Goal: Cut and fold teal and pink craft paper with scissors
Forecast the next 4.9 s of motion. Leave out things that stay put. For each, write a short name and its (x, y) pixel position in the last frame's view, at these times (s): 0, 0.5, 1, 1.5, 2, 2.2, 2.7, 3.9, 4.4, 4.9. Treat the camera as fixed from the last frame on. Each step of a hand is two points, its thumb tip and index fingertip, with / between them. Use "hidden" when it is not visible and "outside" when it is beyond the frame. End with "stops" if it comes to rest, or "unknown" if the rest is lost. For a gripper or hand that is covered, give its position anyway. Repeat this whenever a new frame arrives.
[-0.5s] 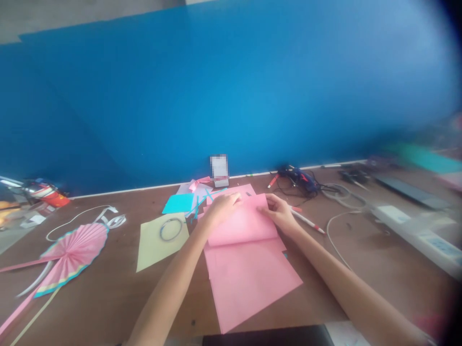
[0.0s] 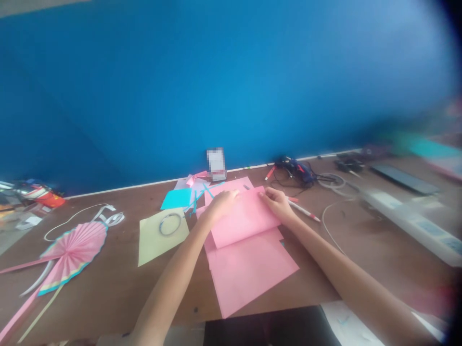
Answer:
left hand: (240, 197)/(237, 204) (237, 200)/(238, 205) (245, 198)/(240, 205) (247, 201)/(243, 207) (239, 200)/(237, 207) (240, 201)/(238, 208) (236, 201)/(236, 207) (231, 202)/(234, 207) (237, 199)/(235, 206) (239, 197)/(235, 206)

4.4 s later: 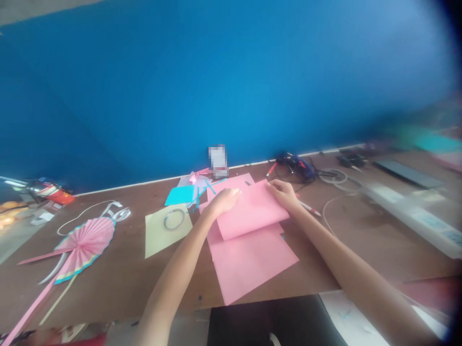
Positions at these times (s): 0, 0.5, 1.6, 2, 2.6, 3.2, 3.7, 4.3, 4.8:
pink paper sheet: (252, 210) (252, 210) (240, 206) (239, 209) (240, 213) stops
left hand: (239, 195)/(237, 202) (240, 192)/(236, 202) (229, 192)/(228, 198) (229, 194)/(229, 199) (231, 200)/(233, 203) stops
right hand: (267, 185)/(266, 189) (267, 185)/(267, 190) (270, 186)/(264, 184) (239, 206)/(241, 210) (236, 205)/(235, 207) (238, 212)/(238, 214) (239, 213)/(241, 218) (268, 204)/(272, 209) (247, 203)/(250, 207)

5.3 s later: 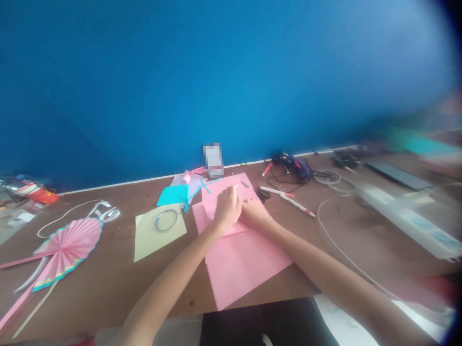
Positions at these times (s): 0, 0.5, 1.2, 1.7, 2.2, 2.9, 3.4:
pink paper sheet: (234, 215) (232, 216) (232, 217) (236, 211) (233, 211) (230, 179) (239, 192)
black-handled scissors: (261, 193) (261, 193) (261, 193) (249, 188) (254, 192) (255, 194) hidden
left hand: (239, 197)/(238, 187) (256, 213)/(240, 197) (229, 233)/(221, 217) (246, 211)/(247, 199) (248, 215)/(252, 217) (226, 169)/(226, 173) (225, 182)/(227, 184)
right hand: (238, 210)/(239, 210) (238, 209)/(237, 211) (238, 208)/(241, 212) (250, 194)/(251, 196) (262, 189)/(261, 191) (262, 186)/(261, 190) (257, 190)/(252, 192)

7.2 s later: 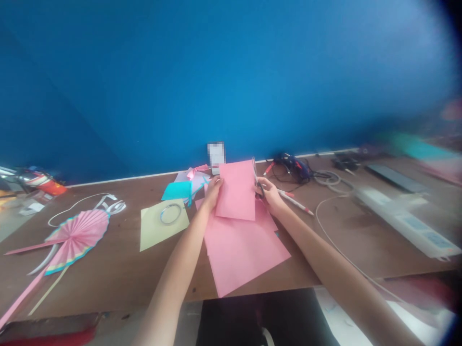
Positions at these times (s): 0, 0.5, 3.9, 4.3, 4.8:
pink paper sheet: (236, 191) (236, 191) (261, 181) (265, 182) (252, 169)
black-handled scissors: (257, 182) (258, 182) (280, 174) (288, 177) (294, 173)
right hand: (254, 188)/(255, 182) (254, 188)/(254, 182) (273, 176)/(267, 178) (278, 176)/(271, 175) (285, 174)/(277, 173)

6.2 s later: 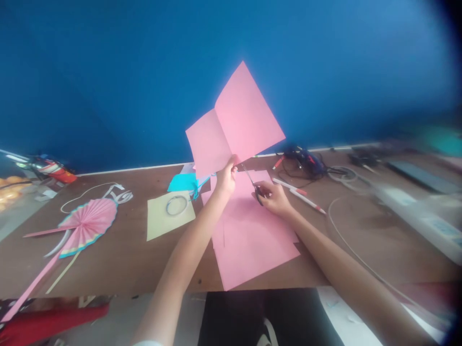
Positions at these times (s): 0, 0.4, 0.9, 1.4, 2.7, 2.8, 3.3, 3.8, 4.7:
pink paper sheet: (235, 144) (227, 139) (226, 147) (226, 148) (227, 151) (227, 151) (228, 151) (228, 151) (231, 154)

